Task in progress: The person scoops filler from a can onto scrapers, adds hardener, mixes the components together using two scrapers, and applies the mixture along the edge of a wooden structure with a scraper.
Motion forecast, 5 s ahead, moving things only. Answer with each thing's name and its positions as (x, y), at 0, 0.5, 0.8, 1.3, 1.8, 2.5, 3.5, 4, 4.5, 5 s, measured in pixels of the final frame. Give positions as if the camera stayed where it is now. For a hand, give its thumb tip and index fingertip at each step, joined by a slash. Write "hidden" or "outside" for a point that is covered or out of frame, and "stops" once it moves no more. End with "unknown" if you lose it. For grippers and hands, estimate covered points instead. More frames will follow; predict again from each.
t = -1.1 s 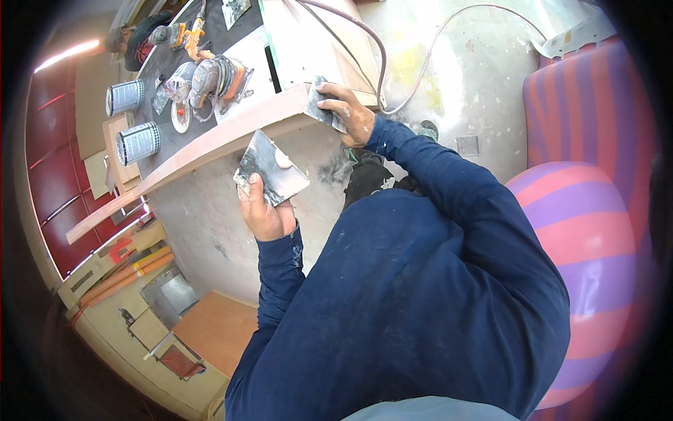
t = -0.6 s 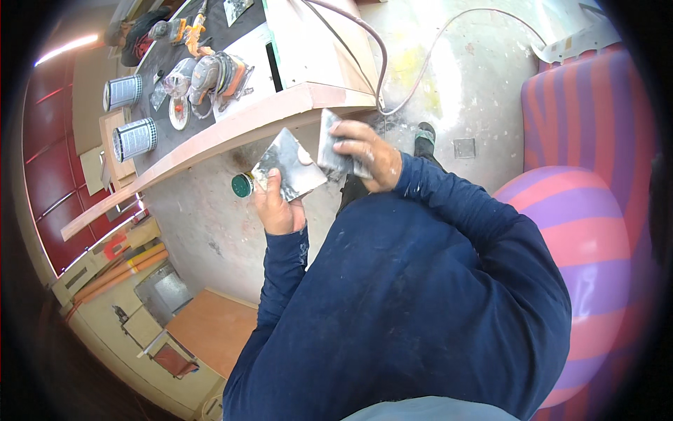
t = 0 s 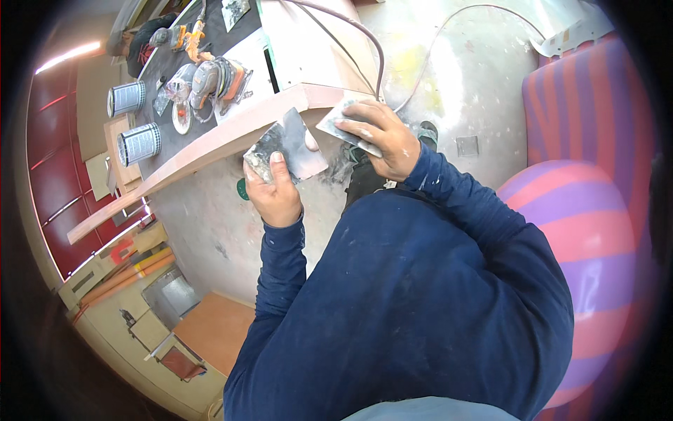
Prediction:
wide metal scraper with filler: (286, 148) (259, 137) (264, 155) (259, 182) (261, 186) (265, 178) (280, 174) (309, 153) (294, 142) (279, 158)
smaller metal scraper: (349, 123) (361, 128) (360, 103) (350, 105) (348, 106) (354, 106) (352, 133) (345, 149) (339, 150) (361, 104)
left hand: (274, 155)/(267, 145) (244, 144)/(233, 133) (247, 160)/(239, 150) (244, 187)/(238, 180) (248, 190)/(241, 184) (251, 183)/(246, 177) (265, 177)/(263, 168) (302, 157)/(296, 145) (289, 148)/(280, 143) (267, 162)/(259, 153)
right hand: (369, 142)/(344, 120) (378, 143)/(353, 124) (371, 114)/(353, 94) (362, 115)/(349, 96) (359, 118)/(348, 96) (364, 118)/(353, 96) (362, 147)/(348, 124) (361, 173)/(334, 159) (366, 166)/(332, 152) (373, 117)/(357, 98)

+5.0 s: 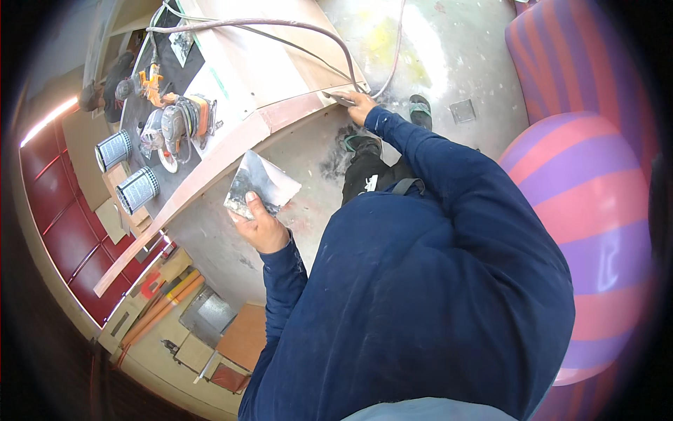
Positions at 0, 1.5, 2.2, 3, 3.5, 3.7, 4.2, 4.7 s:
wide metal scraper with filler: (261, 185) (268, 205) (268, 209) (272, 207) (272, 201) (272, 203) (271, 204) (282, 183)
smaller metal scraper: (339, 99) (337, 97) (335, 103) (332, 100) (345, 112) (336, 102) (330, 108) (306, 178)
left hand: (249, 193)/(241, 185) (255, 212)/(248, 206) (257, 215)/(250, 210) (260, 215)/(255, 209) (261, 209)/(254, 203) (262, 211)/(256, 204) (260, 212)/(254, 204) (284, 190)/(281, 180)
right hand: (354, 109)/(333, 93) (352, 103)/(331, 91) (350, 111)/(329, 95) (347, 109)/(327, 93) (356, 123)/(337, 108) (352, 108)/(329, 93) (347, 113)/(324, 99) (334, 185)/(294, 185)

